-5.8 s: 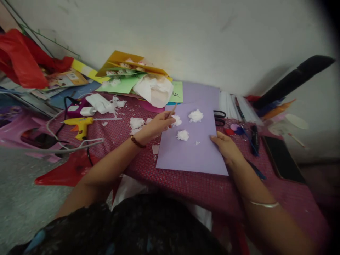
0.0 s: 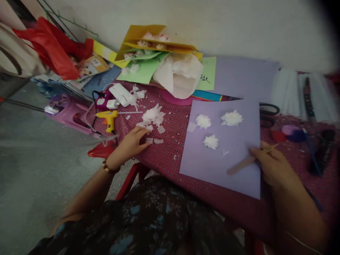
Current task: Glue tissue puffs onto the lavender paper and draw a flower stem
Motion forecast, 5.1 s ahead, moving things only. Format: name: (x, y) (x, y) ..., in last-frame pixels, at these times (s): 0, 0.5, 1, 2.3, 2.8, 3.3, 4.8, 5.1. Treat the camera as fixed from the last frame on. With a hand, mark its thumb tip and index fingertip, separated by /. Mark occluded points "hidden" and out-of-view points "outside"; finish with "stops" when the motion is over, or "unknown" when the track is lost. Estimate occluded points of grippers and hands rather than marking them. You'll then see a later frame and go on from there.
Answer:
lavender paper with white tissue puffs: (223, 145) (223, 145) (222, 146) (219, 145) (218, 144) (221, 139) (180, 96) (183, 117)
flat wooden craft stick: (243, 164) (243, 163) (244, 164) (242, 161) (241, 160) hidden (247, 157) (249, 164)
left hand: (150, 141)/(151, 133) (141, 126)/(141, 121) (144, 114)/(148, 105) (157, 127)/(162, 125) (156, 120)/(155, 103) (195, 126)/(193, 119) (158, 111)/(161, 113) unknown

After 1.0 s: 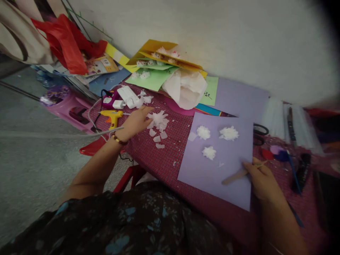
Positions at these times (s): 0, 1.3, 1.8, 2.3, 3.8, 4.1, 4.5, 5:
lavender paper with white tissue puffs: (218, 157) (216, 155) (215, 153) (217, 150) (187, 107) (187, 126) (187, 147) (188, 146)
flat wooden craft stick: (236, 176) (234, 174) (233, 172) hidden (239, 170) (240, 177) (253, 155) (240, 119)
left hand: (150, 118)/(154, 110) (160, 133)/(165, 130) (161, 125)/(162, 110) (197, 136)/(195, 129) (166, 118)/(168, 120) unknown

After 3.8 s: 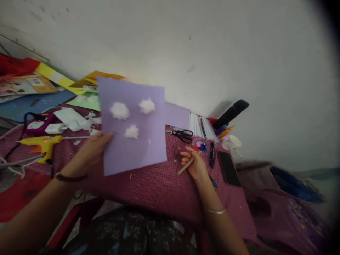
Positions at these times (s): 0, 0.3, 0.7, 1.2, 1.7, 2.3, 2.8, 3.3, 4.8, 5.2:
lavender paper with white tissue puffs: (134, 124) (138, 140) (142, 158) (143, 158) (148, 154) (150, 157) (137, 167) (160, 167) stops
flat wooden craft stick: (185, 166) (187, 171) (192, 152) (177, 129) stops
black brush pen: (202, 127) (202, 127) (202, 127) (202, 127) (202, 127) (202, 127) (202, 127) (202, 127) (203, 126) (162, 146)
blue and black utility knife: (212, 181) (212, 181) (212, 181) (212, 181) (199, 169) (195, 163) (194, 167) stops
right hand: (191, 150)/(185, 149) (185, 154)/(183, 150) (183, 137)/(182, 135) (173, 142)/(170, 137) (204, 175)/(199, 170) (197, 172)/(197, 164) (217, 161)/(215, 158) (214, 162)/(213, 158) (199, 131)/(202, 130) (172, 153)/(172, 152)

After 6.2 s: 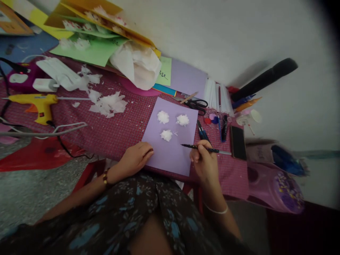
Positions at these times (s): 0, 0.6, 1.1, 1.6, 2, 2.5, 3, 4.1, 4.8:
black brush pen: (206, 149) (184, 129) (188, 131) (183, 130) (182, 129) (181, 129) (184, 132) (185, 155) (185, 157)
left hand: (153, 151)/(152, 153) (139, 146)/(141, 136) (138, 145)/(138, 141) (140, 145)/(146, 144) (141, 145)/(146, 144) (141, 145)/(146, 144) (142, 145)/(146, 145) (145, 145)/(149, 146) (145, 146)/(149, 145)
right hand: (197, 144)/(198, 145) (182, 126)/(179, 126) (185, 128)/(183, 130) (180, 128)/(178, 127) (179, 128)/(177, 127) (178, 128)/(176, 126) (180, 131)/(177, 131) (181, 154)/(179, 151) (181, 155)/(178, 154)

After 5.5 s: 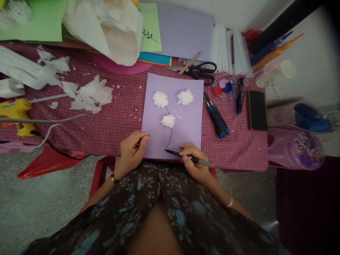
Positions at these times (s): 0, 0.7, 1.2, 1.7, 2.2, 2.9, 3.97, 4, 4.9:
black brush pen: (189, 158) (186, 162) (185, 166) (186, 165) (187, 162) (185, 165) (192, 161) (191, 161) (189, 161)
right hand: (184, 156)/(180, 156) (181, 160)/(177, 161) (179, 165)/(176, 168) (179, 163)/(176, 164) (181, 162)/(177, 162) (179, 164)/(176, 166) (186, 158)/(183, 160) (185, 159)/(182, 160) (184, 159)/(180, 160)

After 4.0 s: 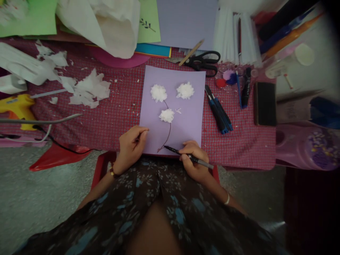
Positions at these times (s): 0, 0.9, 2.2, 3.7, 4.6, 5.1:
black brush pen: (189, 157) (187, 157) (202, 157) (197, 154) (192, 136) (198, 127)
left hand: (145, 133)/(149, 132) (146, 133)/(150, 132) (146, 133)/(150, 132) (148, 135)/(152, 134) (149, 137)/(152, 137) (150, 137)/(152, 138)
right hand: (183, 155)/(179, 156) (181, 155)/(178, 156) (197, 154)/(194, 155) (197, 151)/(193, 153) (188, 134)/(185, 134) (193, 123)/(191, 125)

